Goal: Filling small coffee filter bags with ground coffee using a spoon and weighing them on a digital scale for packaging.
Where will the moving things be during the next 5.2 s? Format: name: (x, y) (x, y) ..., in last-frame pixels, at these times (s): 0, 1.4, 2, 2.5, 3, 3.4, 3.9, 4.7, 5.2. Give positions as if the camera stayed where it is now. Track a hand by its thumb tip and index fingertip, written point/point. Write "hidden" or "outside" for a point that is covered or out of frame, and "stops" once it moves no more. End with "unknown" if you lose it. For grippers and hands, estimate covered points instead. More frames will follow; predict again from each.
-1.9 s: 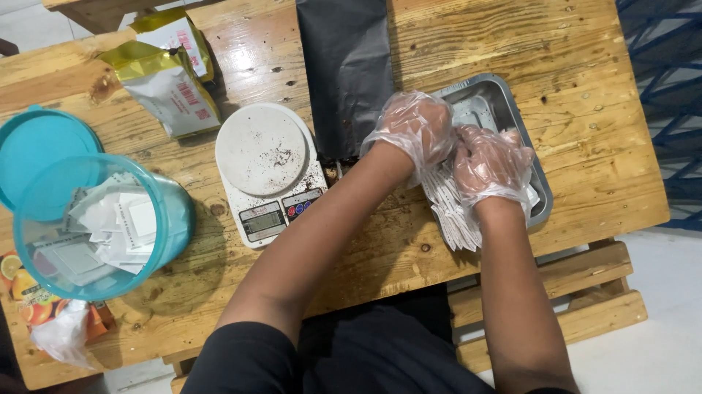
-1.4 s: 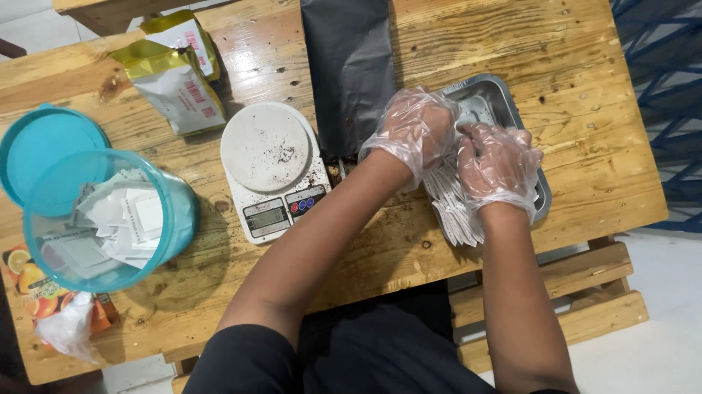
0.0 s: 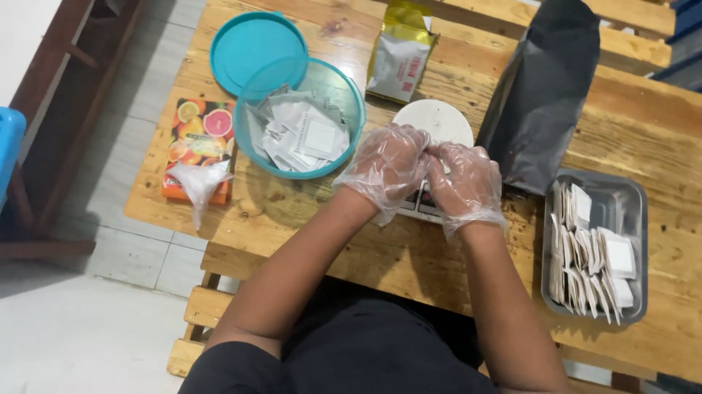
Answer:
left hand: (424, 158)/(417, 157) (290, 144)/(292, 147) (285, 143)/(288, 146) (286, 134)/(283, 133) (299, 130)/(278, 95) (288, 121)/(281, 100) (277, 115)/(271, 98) (255, 98)/(265, 99) (270, 123)/(284, 93)
right hand: (427, 159)/(427, 155) (317, 134)/(324, 133) (319, 131)/(321, 127) (306, 118)/(307, 123) (299, 141)/(297, 102) (297, 133)/(295, 100) (300, 133)/(299, 106) (294, 134)/(296, 103) (299, 119)/(296, 84)

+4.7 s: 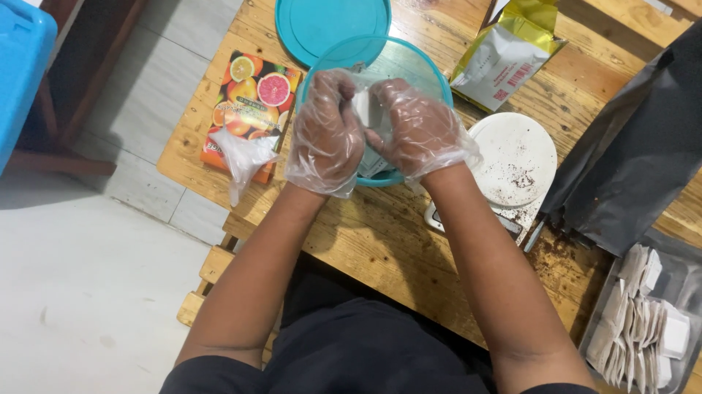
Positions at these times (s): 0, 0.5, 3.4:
white paper coffee filter bag: (364, 107) (377, 93) (382, 99)
left hand: (340, 92)/(352, 94) (343, 115)/(363, 77) (372, 114)/(372, 75)
right hand: (365, 130)/(376, 93) (375, 116)/(385, 76) (386, 113)/(386, 81)

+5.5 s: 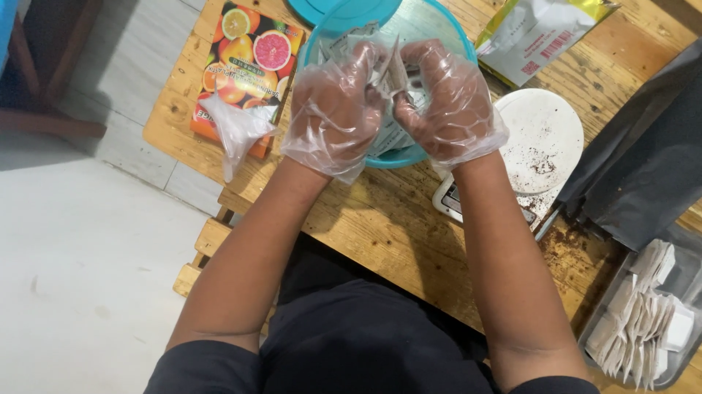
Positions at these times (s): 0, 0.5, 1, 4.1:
left hand: (349, 83)/(367, 52) (360, 87)/(366, 63) (321, 68)/(359, 52) (369, 91)/(363, 52)
right hand: (392, 88)/(400, 56) (401, 82)/(399, 53) (397, 81)/(395, 57) (397, 88)/(415, 63)

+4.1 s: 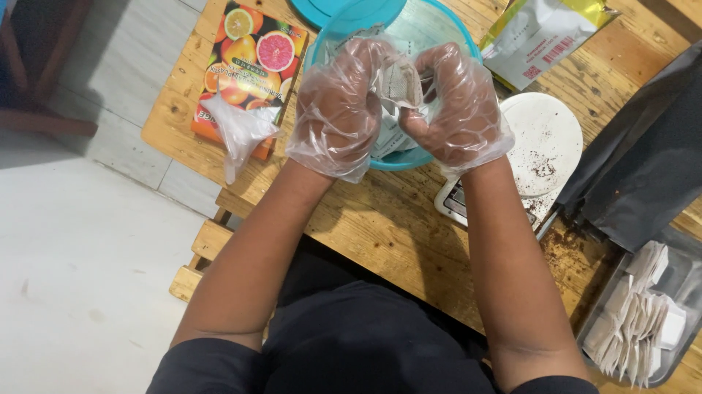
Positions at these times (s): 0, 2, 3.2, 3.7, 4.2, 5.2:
white paper coffee filter bag: (400, 84) (485, 101) (577, 247) (566, 258) (556, 252) (558, 248)
metal spoon: (547, 223) (547, 223) (547, 223) (547, 223) (547, 223) (574, 228)
left hand: (368, 94)/(362, 55) (463, 100)/(471, 91) (551, 238)/(574, 236) (540, 248)/(558, 244) (526, 248)/(545, 241) (534, 248)/(550, 238)
right hand: (398, 93)/(416, 69) (479, 117)/(500, 89) (555, 254)/(579, 234) (554, 271)/(576, 249) (596, 269)/(599, 257) (572, 246)/(573, 245)

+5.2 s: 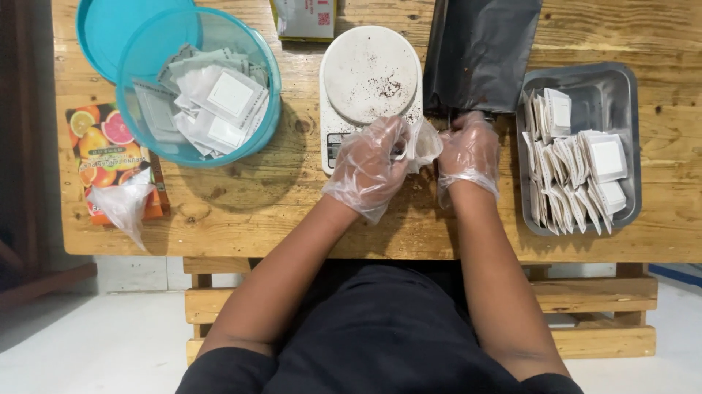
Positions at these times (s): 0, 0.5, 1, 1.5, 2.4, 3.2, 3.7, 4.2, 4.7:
white paper coffee filter bag: (423, 143) (458, 112) (456, 109) (449, 105) (445, 132) (437, 145) (443, 120) (463, 126) (449, 129)
metal spoon: (450, 118) hidden hidden hidden (474, 112) (495, 152) (507, 142) (492, 140) (500, 139)
left hand: (407, 155)/(409, 139) (436, 130)/(442, 111) (436, 121)/(440, 105) (434, 117)/(440, 102) (430, 146)/(428, 118) (416, 155)/(418, 142) (418, 140)/(428, 114) (430, 147)/(441, 131) (434, 141)/(443, 130)
right hand: (447, 135)/(452, 133) (487, 122)/(489, 125) (473, 122)/(478, 127) (459, 113)/(457, 120) (482, 133)/(471, 135) (519, 184)/(505, 188) (547, 172)/(533, 189) (519, 145)/(520, 159) (495, 110)/(492, 109)

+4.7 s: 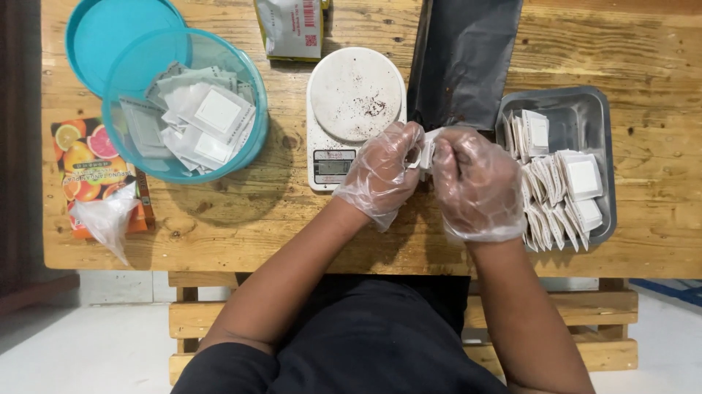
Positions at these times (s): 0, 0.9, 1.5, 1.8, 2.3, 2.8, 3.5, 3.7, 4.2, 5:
white paper coffee filter bag: (428, 149) (422, 144) (417, 137) (416, 136) (418, 134) (416, 136) (409, 142) (414, 143) (418, 147) (407, 141)
metal spoon: (474, 161) (488, 158) hidden hidden hidden (449, 132) (478, 163) (477, 167) (427, 176) (468, 154)
left hand: (414, 160)/(422, 150) (398, 150)/(405, 139) (399, 140)/(402, 127) (394, 146)/(399, 120) (398, 141)/(401, 120) (398, 138)/(401, 123) (388, 155)/(393, 139) (392, 152)/(397, 136) (395, 159)/(404, 145) (383, 155)/(390, 141)
right hand: (469, 133)/(466, 133) (507, 161)/(494, 157) (457, 141)/(455, 129) (452, 137)/(447, 125) (444, 131)/(431, 126) (461, 145)/(449, 139) (509, 182)/(494, 175) (510, 189)/(492, 183) (447, 198)/(435, 200) (482, 159)/(476, 157)

